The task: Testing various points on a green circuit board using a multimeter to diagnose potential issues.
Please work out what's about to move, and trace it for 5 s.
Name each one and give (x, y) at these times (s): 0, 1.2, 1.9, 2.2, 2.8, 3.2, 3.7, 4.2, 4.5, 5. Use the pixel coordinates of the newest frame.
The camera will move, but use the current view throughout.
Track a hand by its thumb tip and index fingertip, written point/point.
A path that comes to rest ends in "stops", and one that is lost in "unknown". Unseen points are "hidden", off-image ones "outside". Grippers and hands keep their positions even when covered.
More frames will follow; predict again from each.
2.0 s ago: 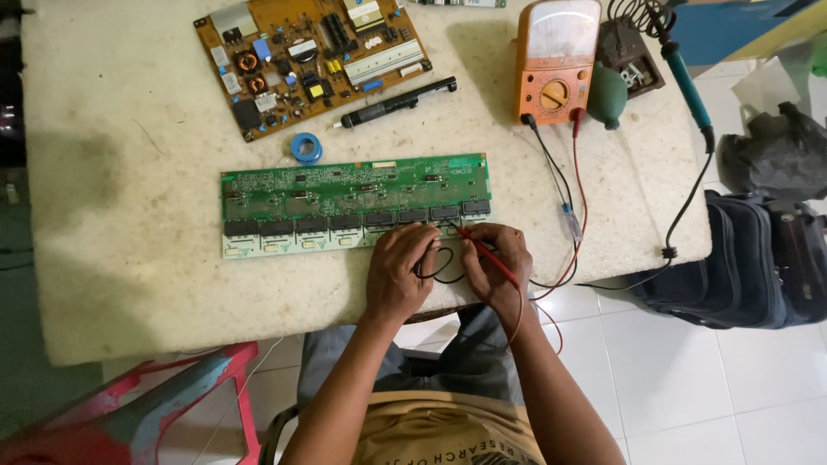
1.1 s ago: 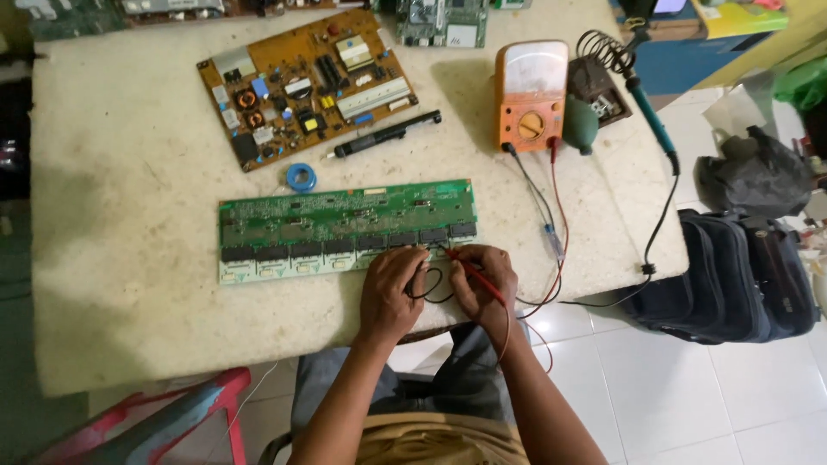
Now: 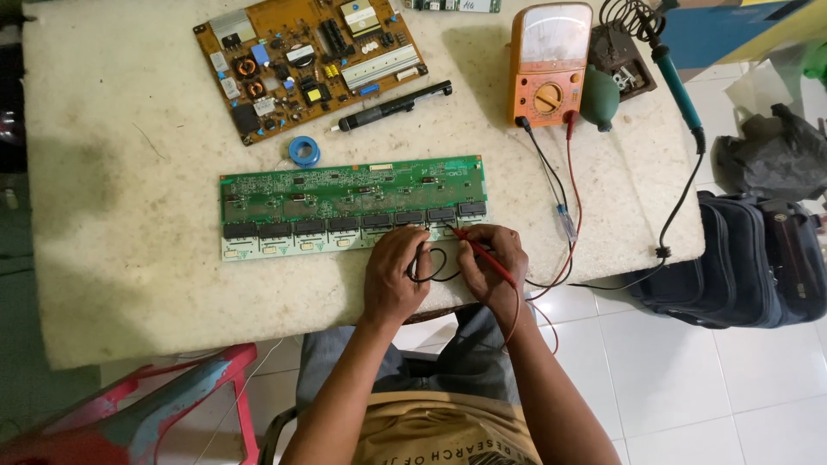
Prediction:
red multimeter probe: (486, 257) (486, 256) (485, 256) (485, 257) (494, 222) (464, 242) stops
black multimeter probe: (416, 264) (416, 263) (416, 262) (417, 261) (386, 266) (391, 260) (393, 262) stops
left hand: (428, 246)/(429, 236) (429, 243)/(429, 236) (428, 243)/(428, 234) (426, 245)/(428, 236) (401, 244)/(402, 233) (408, 237)/(409, 225) stops
right hand: (463, 246)/(470, 242) (463, 244)/(471, 241) (462, 245)/(469, 239) (461, 245)/(469, 241) (463, 208)/(472, 205) (434, 229)/(441, 223) (433, 229)/(441, 226) (436, 229)/(443, 224) stops

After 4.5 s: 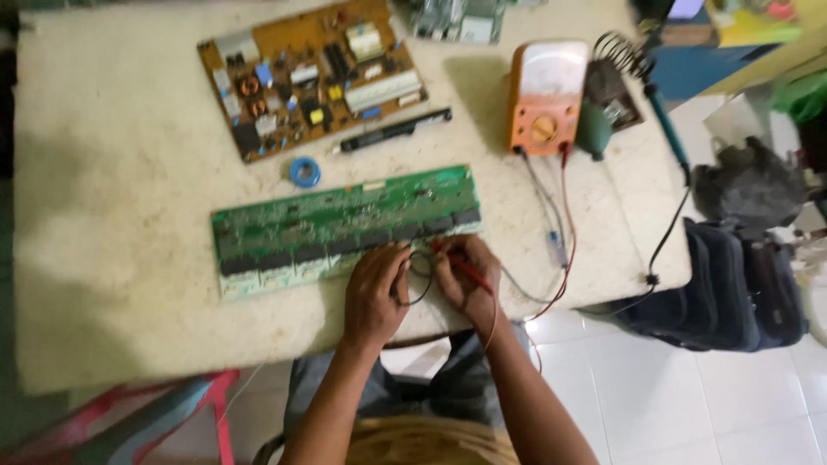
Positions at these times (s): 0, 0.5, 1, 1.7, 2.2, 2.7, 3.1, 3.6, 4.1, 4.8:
right hand: (439, 255)/(443, 249) (440, 256)/(443, 250) (437, 253)/(442, 250) (437, 253)/(443, 249) (438, 254)/(444, 250) (439, 253)/(443, 249) (436, 253)/(442, 250) (424, 251)/(430, 251) stops

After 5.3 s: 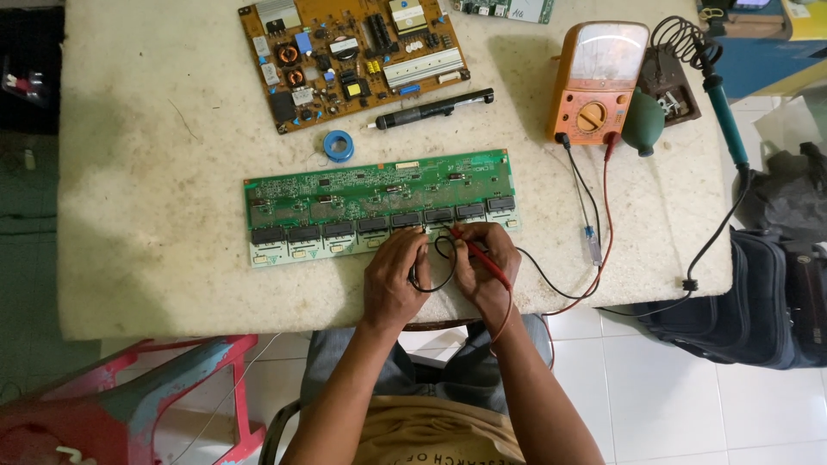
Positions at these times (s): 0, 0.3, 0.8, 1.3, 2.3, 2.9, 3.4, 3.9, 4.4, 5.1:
red multimeter probe: (482, 257) (486, 258) (482, 256) (487, 257) (489, 257) (490, 259) (488, 260) (456, 263) stops
black multimeter probe: (415, 271) (413, 271) (414, 271) (414, 271) (413, 271) (416, 270) (415, 274) (387, 284) stops
left hand: (425, 247)/(429, 236) (427, 248)/(429, 239) (425, 248)/(429, 237) (425, 247)/(428, 238) (426, 247)/(429, 237) (425, 249)/(431, 236) (427, 248)/(429, 238) (398, 254)/(401, 241) stops
right hand: (457, 239)/(463, 239) (461, 238)/(466, 239) (459, 238)/(463, 239) (464, 238)/(468, 239) (468, 238)/(471, 239) (466, 239)/(470, 236) (468, 240)/(472, 238) (431, 249)/(435, 245) stops

